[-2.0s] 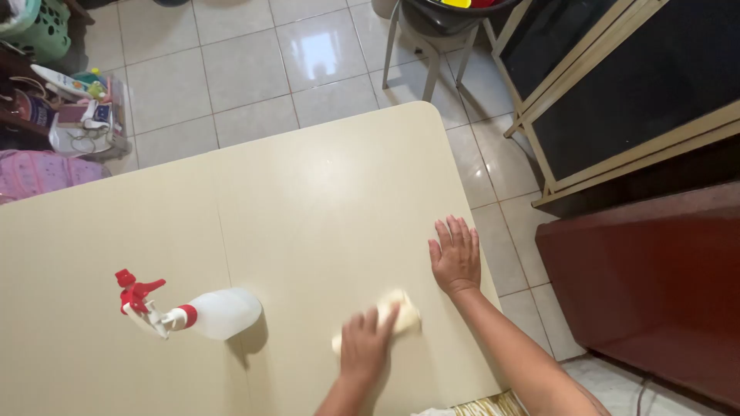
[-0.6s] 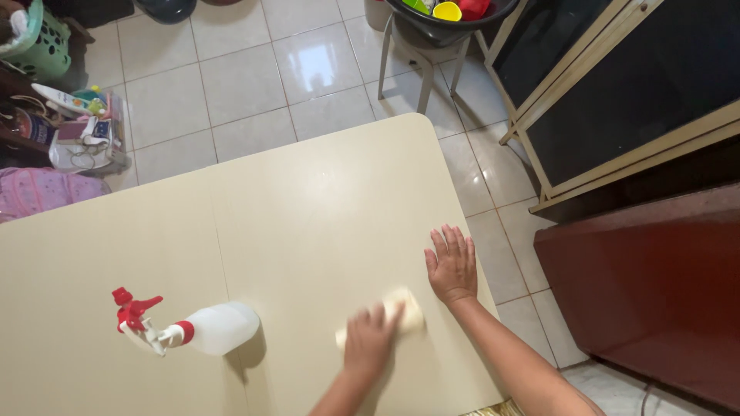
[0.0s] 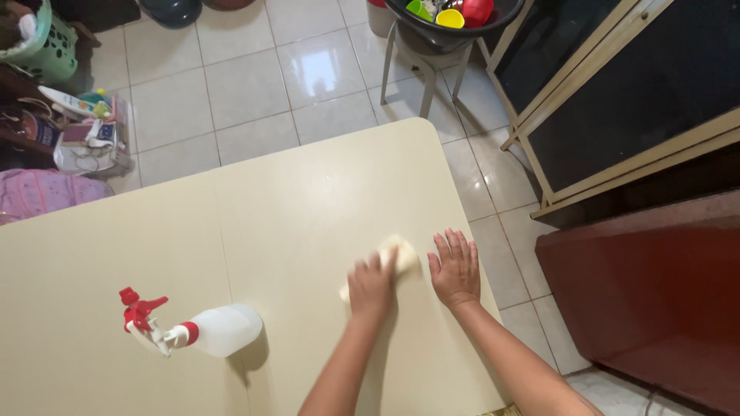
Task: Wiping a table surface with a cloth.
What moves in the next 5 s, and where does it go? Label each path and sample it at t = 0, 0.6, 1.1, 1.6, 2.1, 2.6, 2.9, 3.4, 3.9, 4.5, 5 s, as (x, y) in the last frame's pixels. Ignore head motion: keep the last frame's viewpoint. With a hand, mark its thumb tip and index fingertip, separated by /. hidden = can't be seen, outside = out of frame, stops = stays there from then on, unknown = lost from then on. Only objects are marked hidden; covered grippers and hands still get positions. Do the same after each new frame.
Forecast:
pale yellow cloth: (382, 268) (364, 247) (372, 297) (390, 344) (367, 261) (356, 262) (381, 290) (347, 249) (363, 325) (384, 369) (367, 269)
left hand: (384, 276)/(394, 248) (373, 247)/(367, 223) (379, 309)/(390, 284) (389, 349)/(405, 323) (371, 269)/(373, 241) (362, 272)/(370, 247) (384, 300)/(395, 272) (355, 252)/(355, 227) (364, 336)/(381, 312) (387, 375)/(401, 348) (373, 279)/(376, 249)

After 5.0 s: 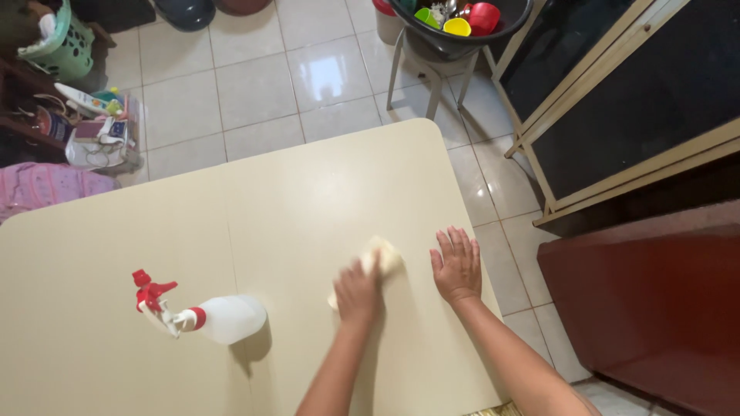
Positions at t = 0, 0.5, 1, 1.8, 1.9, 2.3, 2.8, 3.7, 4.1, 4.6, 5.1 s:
pale yellow cloth: (368, 272) (335, 248) (402, 356) (407, 317) (408, 323) (382, 276) (383, 300) (427, 301) (374, 356) (408, 328) (487, 316)
left hand: (373, 281)/(376, 251) (341, 249)/(339, 225) (404, 362)/(423, 342) (407, 312)/(384, 288) (379, 300)/(374, 287) (356, 305)/(339, 283) (334, 329)/(329, 303) (324, 330)/(323, 303) (322, 328)/(320, 302) stops
right hand: (432, 251)/(440, 231) (432, 252)/(440, 231) (432, 251)/(439, 230) (429, 254)/(437, 234) (428, 261)/(434, 247) (380, 270)/(365, 244) (377, 322)/(374, 295) (422, 309)/(426, 300) (372, 372)/(371, 342) (398, 348)/(404, 328) (480, 320)/(493, 301)

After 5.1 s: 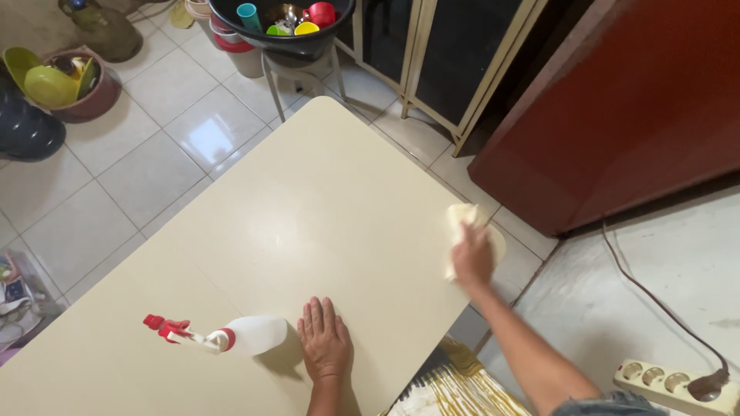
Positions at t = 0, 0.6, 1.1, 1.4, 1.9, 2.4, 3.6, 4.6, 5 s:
pale yellow cloth: (466, 239) (478, 235) (475, 246) (410, 299) (459, 246) (461, 236) (466, 232) (381, 299) (397, 261)
left hand: (338, 319)/(323, 298) (346, 325)/(323, 308) (352, 337)/(332, 318) (352, 340)/(332, 321) (353, 338)/(335, 320) (353, 341)/(335, 321) (353, 345)/(336, 325) stops
right hand: (461, 242)/(464, 222) (480, 240)/(481, 219) (475, 253)/(473, 239) (410, 309)/(409, 295) (456, 248)/(455, 228) (454, 243)/(452, 221) (459, 239)/(459, 217) (389, 313)/(375, 300) (393, 270)/(389, 251)

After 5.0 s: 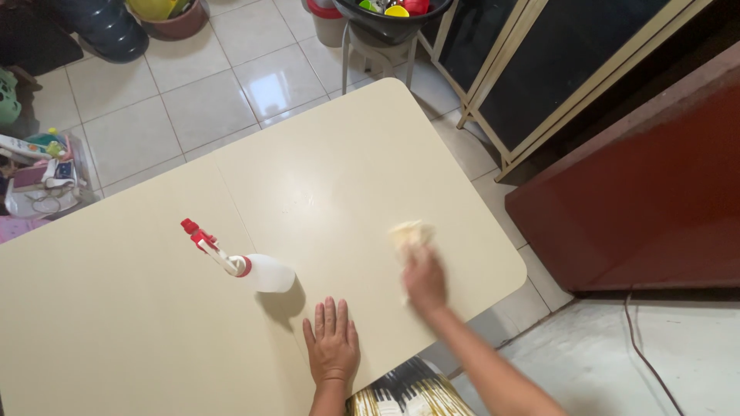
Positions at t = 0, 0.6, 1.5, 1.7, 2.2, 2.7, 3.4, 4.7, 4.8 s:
pale yellow cloth: (414, 257) (402, 257) (417, 236) (440, 213) (445, 217) (409, 248) (441, 222) (451, 240) (416, 245)
white spray bottle with red nozzle: (252, 268) (252, 268) (252, 268) (252, 268) (252, 268) (252, 268) (252, 268) (218, 281) (200, 299)
left hand: (351, 324)/(340, 301) (351, 323)/(340, 301) (326, 317)/(312, 300) (326, 317)/(312, 300) (324, 319)/(311, 301) (323, 320)/(310, 302) (323, 321)/(310, 303) (260, 269)/(223, 240) (250, 282)/(219, 247)
right hand: (409, 263)/(411, 244) (400, 259)/(408, 250) (415, 234)/(416, 229) (437, 217)/(447, 197) (443, 221)/(446, 203) (409, 252)/(409, 240) (436, 219)/(443, 210) (438, 247)/(450, 229) (414, 246)/(427, 236)

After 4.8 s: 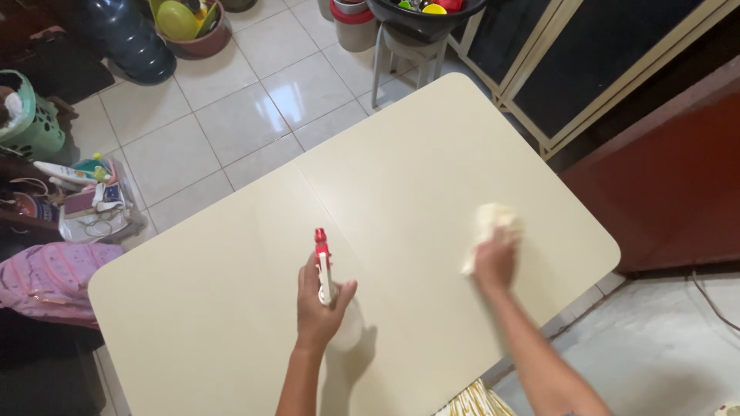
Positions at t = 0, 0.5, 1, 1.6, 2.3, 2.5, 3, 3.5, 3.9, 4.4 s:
pale yellow cloth: (490, 237) (486, 204) (382, 260) (359, 252) (343, 263) (408, 322) (377, 315) (423, 257) (481, 253) (409, 344)
white spray bottle with red nozzle: (332, 299) (315, 352) (249, 292) (250, 290) (234, 287) stops
left hand: (351, 282)/(318, 249) (334, 352)/(329, 316) (263, 277)/(234, 252) (285, 293)/(228, 288) (298, 331)/(278, 322) (303, 329)/(287, 321) (324, 339)/(298, 325) (321, 341)/(295, 328) (329, 345)/(301, 333) (329, 345)/(301, 333)
right hand: (489, 238)/(501, 227) (483, 206)/(492, 189) (391, 271)/(375, 266) (363, 265)/(351, 261) (350, 281)/(331, 269) (414, 339)/(402, 331) (374, 327)/(371, 310) (419, 257)/(429, 250) (483, 258)/(487, 247) (420, 358)/(402, 351)

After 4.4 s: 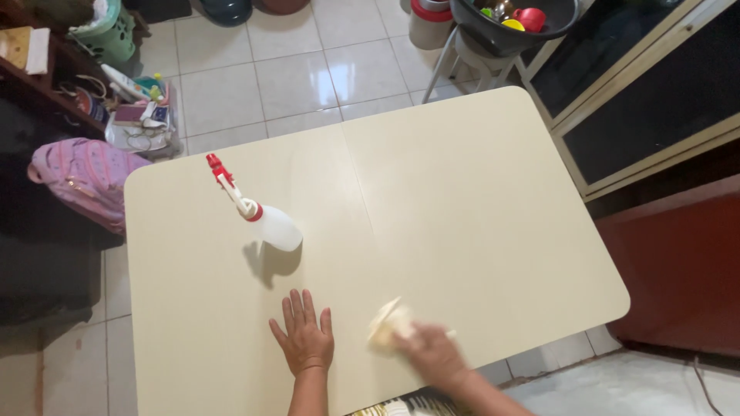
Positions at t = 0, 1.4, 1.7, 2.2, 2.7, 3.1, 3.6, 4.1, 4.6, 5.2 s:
pale yellow cloth: (404, 330) (382, 279) (381, 223) (371, 247) (377, 350) (361, 219) (359, 334) (353, 331) (356, 282) (348, 240)
left hand: (326, 310)/(303, 292) (321, 313)/(303, 294) (320, 314)/(302, 294) (322, 314)/(303, 295) (324, 313)/(307, 294) (324, 314)/(307, 295) (374, 343)/(363, 310) (350, 354)/(346, 324) (359, 302)/(354, 273) (350, 255)/(339, 230)
right hand: (410, 348)/(395, 335) (382, 288)/(376, 277) (376, 235)/(371, 215) (374, 258)/(363, 245) (379, 363)/(369, 354) (364, 231)/(350, 214) (389, 281)/(389, 261) (393, 267)/(403, 243) stops

